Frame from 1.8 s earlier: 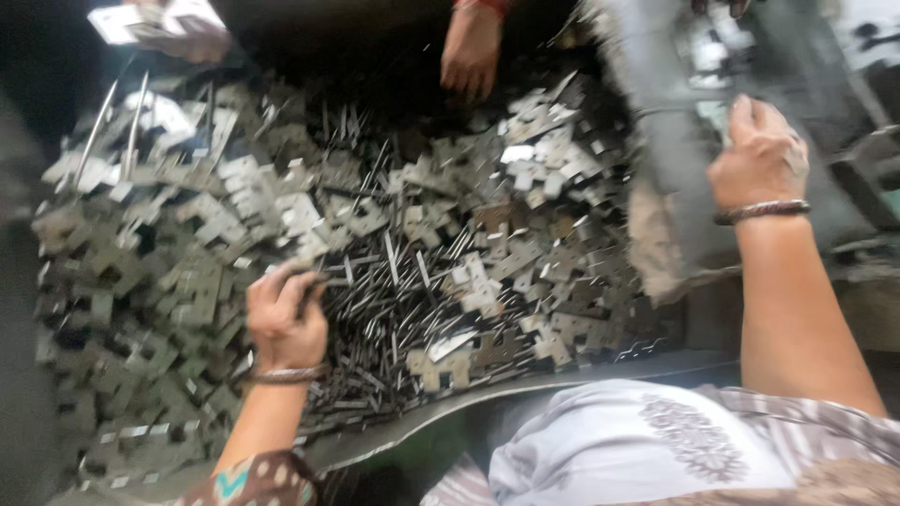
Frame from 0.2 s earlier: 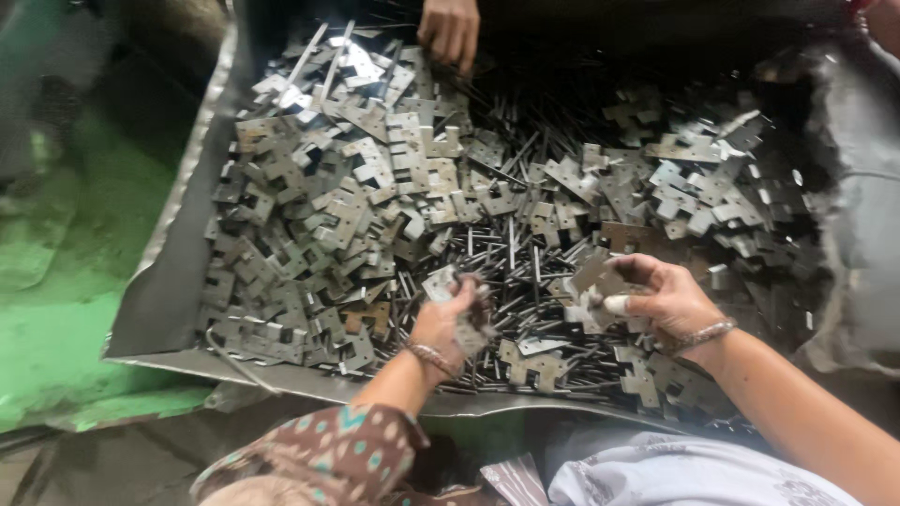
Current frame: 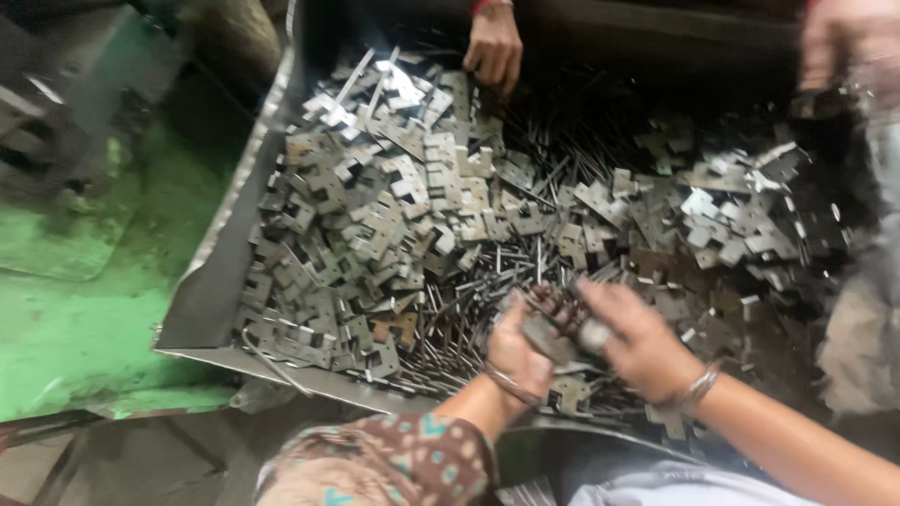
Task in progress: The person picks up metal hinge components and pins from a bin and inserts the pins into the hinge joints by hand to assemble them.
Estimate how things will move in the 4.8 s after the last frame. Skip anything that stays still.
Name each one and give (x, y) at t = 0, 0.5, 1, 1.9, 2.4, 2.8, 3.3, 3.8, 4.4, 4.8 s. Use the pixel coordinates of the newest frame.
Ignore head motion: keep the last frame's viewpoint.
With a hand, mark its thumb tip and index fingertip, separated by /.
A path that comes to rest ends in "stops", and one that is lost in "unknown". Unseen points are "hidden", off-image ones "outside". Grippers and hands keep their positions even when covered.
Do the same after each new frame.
notched steel hinge leaf: (541, 332) (588, 312) (625, 364) outside outside outside outside outside hidden hidden
notched steel hinge leaf: (584, 320) (603, 309) (638, 364) outside outside outside outside outside hidden hidden
notched steel hinge leaf: hidden hidden hidden (443, 285) (519, 313) (468, 281) (538, 328) (740, 247) outside outside
notched steel hinge leaf: hidden hidden hidden hidden (601, 320) (668, 301) (548, 332) (751, 255) outside outside
notched steel hinge leaf: hidden hidden hidden hidden hidden hidden hidden hidden (461, 301) (485, 286)
steel hinge pin: hidden hidden hidden hidden hidden hidden hidden hidden (481, 300) (488, 277)
left hand: (523, 294)/(551, 289) (573, 283)/(576, 272) (433, 253)/(433, 242) (436, 311)/(441, 254) (504, 310)/(504, 305) (479, 288)/(480, 283) (513, 292)/(554, 299) (444, 306)/(416, 281) (467, 306)/(462, 297) (471, 275)/(471, 267)
right hand: (602, 334)/(584, 289) (612, 287)/(598, 266) (648, 372)/(612, 329) (664, 320)/(644, 280) (612, 349)/(585, 296) (668, 296)/(662, 271) (568, 354)/(550, 292) (747, 288)/(742, 240) (822, 282)/(853, 269) (605, 357)/(587, 315)

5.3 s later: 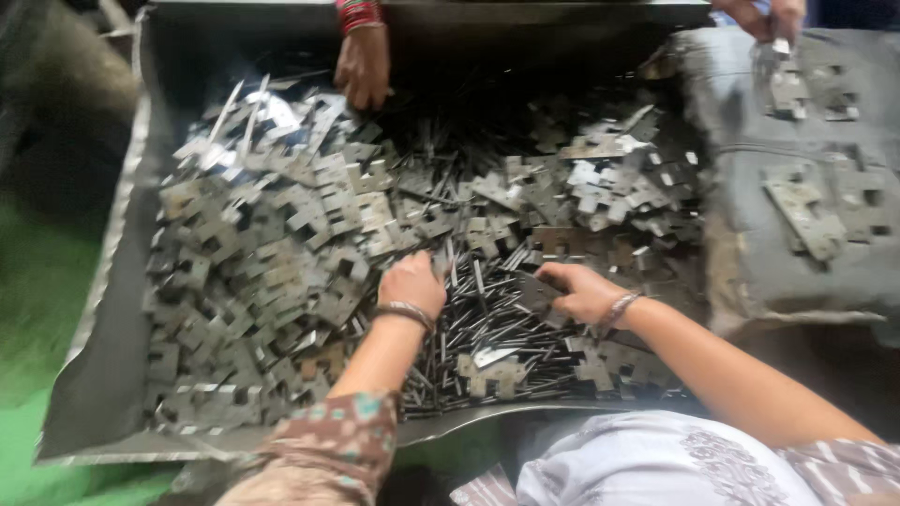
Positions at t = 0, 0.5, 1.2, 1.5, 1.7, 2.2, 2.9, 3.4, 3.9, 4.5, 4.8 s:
notched steel hinge leaf: (436, 264) (381, 252) (482, 281) (757, 154) (875, 150) (840, 193) (840, 193) (840, 193) hidden hidden hidden
notched steel hinge leaf: (540, 297) (540, 280) (494, 285) (767, 156) (877, 154) (847, 193) (847, 193) (847, 193) hidden hidden hidden
notched steel hinge leaf: hidden hidden hidden (333, 304) (334, 311) (352, 298) (364, 255) (369, 290) (460, 290) (896, 135) (841, 196)
notched steel hinge leaf: hidden hidden hidden hidden hidden hidden (539, 249) (537, 234) (475, 294) (899, 138) (850, 195)
notched steel hinge leaf: hidden hidden hidden hidden hidden hidden hidden hidden hidden (269, 261) (297, 266)
left hand: (433, 264)/(427, 260) (398, 253)/(383, 247) (464, 303)/(462, 286) (334, 331)/(323, 293) (336, 343)/(331, 307) (343, 327)/(347, 315) (375, 261)/(376, 249) (382, 285)/(385, 278) (441, 270)/(480, 277) (317, 300)/(275, 272) (334, 313)/(308, 272)
right hand: (550, 310)/(528, 291) (557, 296)/(538, 269) (528, 299)/(502, 262) (768, 185)/(779, 146) (880, 181)/(890, 151) (564, 277)/(549, 259) (554, 285)/(530, 272) (551, 259)/(545, 223) (503, 317)/(478, 280) (881, 164)/(895, 141) (729, 181)/(729, 185)

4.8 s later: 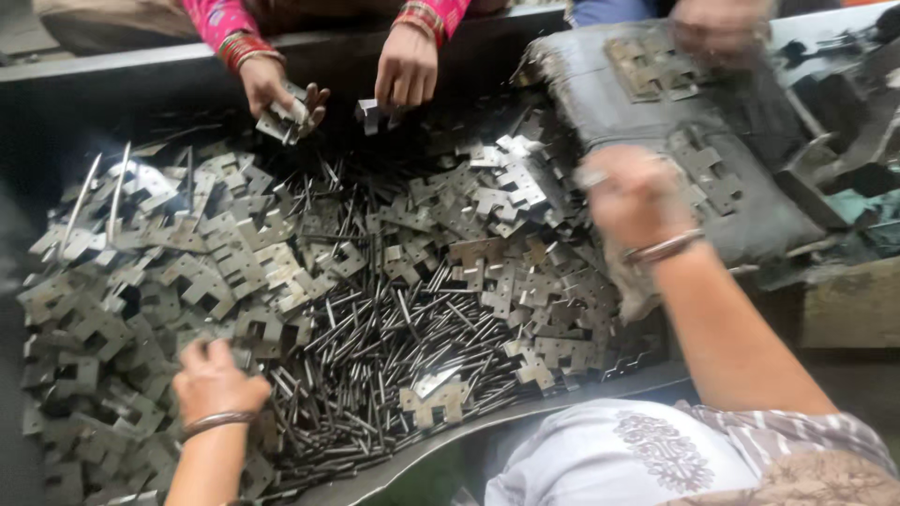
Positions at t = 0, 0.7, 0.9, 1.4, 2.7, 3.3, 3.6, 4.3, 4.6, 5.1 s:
notched steel hinge leaf: (205, 342) (241, 374) (213, 413) (412, 345) (614, 164) (648, 175) (648, 175) hidden hidden hidden
notched steel hinge leaf: hidden (464, 293) (444, 292) (458, 289) (619, 168) (654, 172) (654, 172) hidden hidden hidden
notched steel hinge leaf: hidden hidden hidden hidden (199, 367) (263, 370) (232, 385) (347, 373) (276, 405) (341, 401)
notched steel hinge leaf: hidden hidden hidden hidden hidden hidden hidden (413, 354) (396, 329) (380, 314)
left hand: (256, 381)/(219, 345) (244, 406)/(233, 373) (243, 426)/(230, 357) (401, 342)/(403, 340) (235, 367)/(154, 349) (219, 368)/(234, 355) (209, 354)/(233, 324) (333, 387)/(333, 383) (278, 376)/(291, 370) (321, 372)/(339, 352)
right hand: (591, 182)/(594, 185) (477, 299)/(466, 287) (449, 302)/(444, 287) (456, 298)/(448, 283) (615, 185)/(608, 136) (508, 283)/(479, 274) (486, 357)/(456, 336) (434, 371)/(435, 363) (413, 315)/(407, 308) (397, 329)/(378, 297)

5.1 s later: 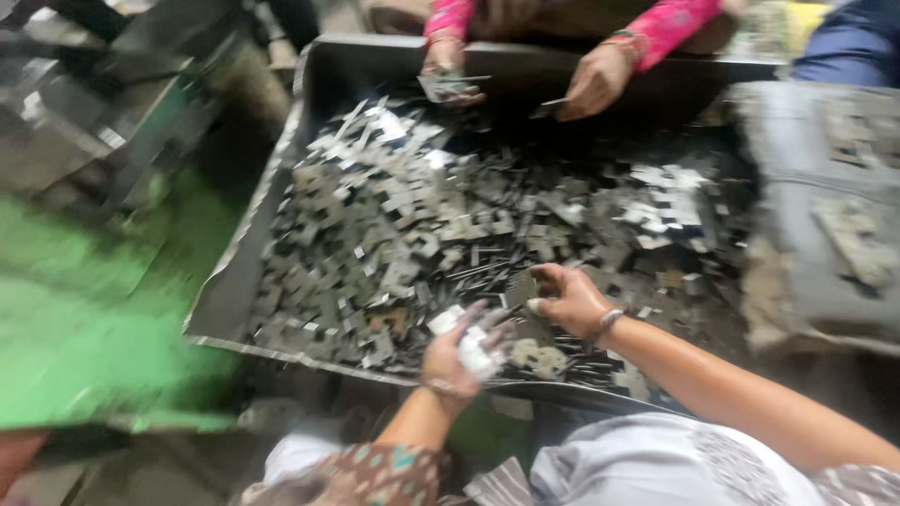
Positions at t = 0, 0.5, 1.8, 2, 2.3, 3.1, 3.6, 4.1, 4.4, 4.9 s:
notched steel hinge leaf: (468, 342) (541, 286) hidden hidden hidden hidden hidden hidden hidden hidden
notched steel hinge leaf: (522, 290) (551, 290) hidden hidden hidden hidden hidden hidden hidden hidden
notched steel hinge leaf: hidden hidden (432, 295) (409, 303) (476, 347) (483, 374) (481, 315) (484, 307) (494, 306) (502, 313)
notched steel hinge leaf: hidden hidden (529, 365) (528, 362) (536, 371) (533, 323) (547, 324) (516, 313) (516, 307) (535, 270)
left hand: (462, 313)/(481, 303) (445, 297)/(422, 303) (427, 316)/(419, 292) (422, 319)/(417, 287) (460, 350)/(473, 344) (471, 366)/(477, 369) (496, 321)/(497, 319) (455, 293)/(504, 294) (458, 290)/(512, 297) (499, 285)/(512, 273)
right hand: (532, 306)/(525, 276) (564, 308)/(553, 272) (553, 396)/(538, 348) (548, 389)/(537, 347) (559, 377)/(538, 345) (563, 329)/(526, 320) (578, 329)/(561, 318) (543, 336)/(510, 331) (542, 345)/(511, 339) (547, 282)/(524, 242)

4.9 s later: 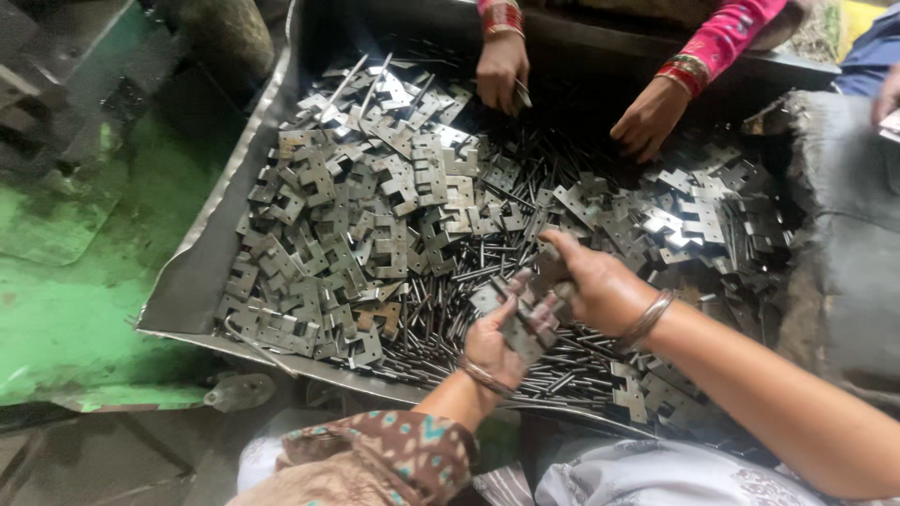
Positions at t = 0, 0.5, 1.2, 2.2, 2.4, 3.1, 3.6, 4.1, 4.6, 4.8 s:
notched steel hinge leaf: (509, 318) (563, 288) outside hidden hidden hidden hidden hidden hidden hidden
notched steel hinge leaf: (550, 274) (573, 295) outside hidden hidden hidden hidden hidden hidden hidden
notched steel hinge leaf: hidden hidden hidden (470, 281) (473, 290) (474, 295) (551, 285) outside outside outside
notched steel hinge leaf: hidden hidden hidden hidden (572, 310) (588, 286) (564, 291) outside outside outside
notched steel hinge leaf: hidden hidden hidden hidden hidden hidden hidden (439, 263) (462, 271) (449, 254)
left hand: (509, 287)/(523, 275) (466, 281)/(444, 272) (426, 280)/(421, 275) (455, 296)/(453, 291) (458, 305)/(455, 294) (461, 274)/(472, 264) (506, 293)/(499, 277) (442, 285)/(428, 238) (448, 262)/(449, 251) (460, 253)/(468, 246)
right hand: (562, 288)/(540, 242) (583, 311)/(576, 277) outside (557, 310)/(527, 305) (596, 319)/(561, 285) (591, 309)/(572, 292) (572, 305)/(556, 269) outside (599, 320)/(556, 306) (573, 345)/(536, 326)

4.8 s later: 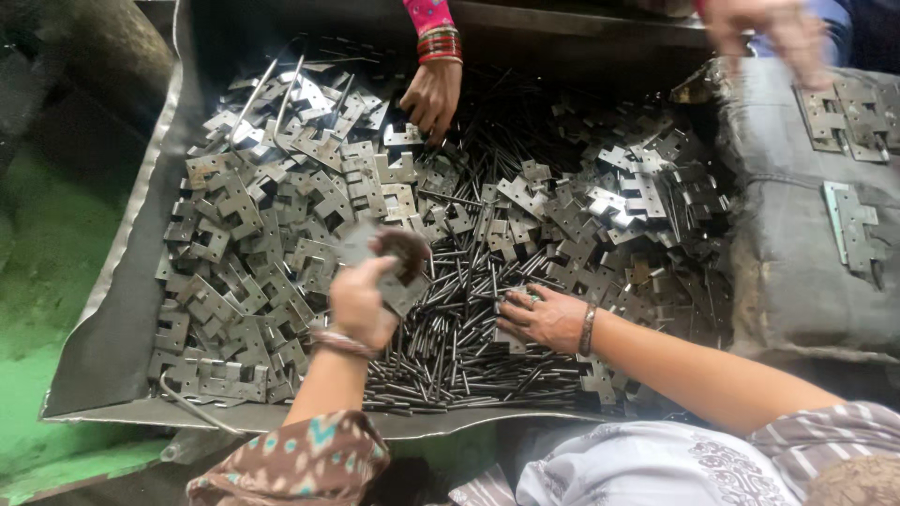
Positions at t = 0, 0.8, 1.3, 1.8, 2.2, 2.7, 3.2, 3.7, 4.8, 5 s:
notched steel hinge leaf: (387, 264) (403, 288) (493, 295) outside (883, 226) (883, 226) hidden hidden hidden hidden
notched steel hinge leaf: (515, 323) (570, 268) (511, 296) outside (895, 226) (895, 226) hidden hidden hidden hidden
notched steel hinge leaf: hidden hidden hidden (336, 259) (394, 289) (338, 323) (281, 329) (278, 341) (294, 344) (283, 358)
left hand: (400, 259)/(408, 250) (412, 266)/(421, 261) (490, 309)/(499, 298) (366, 289)/(307, 235) (386, 294)/(386, 275) (313, 309)/(331, 305) (282, 342)/(280, 323) (273, 357)/(273, 336) (291, 354)/(291, 331) (300, 343)/(294, 333)
right hand: (537, 329)/(499, 314) (580, 275)/(570, 238) (531, 315)/(511, 282) (865, 219)/(899, 169) (715, 255)/(705, 234) (629, 335)/(614, 318) (643, 336)/(646, 334) (642, 334)/(646, 337) (584, 310)/(531, 283) (575, 335)/(537, 300)

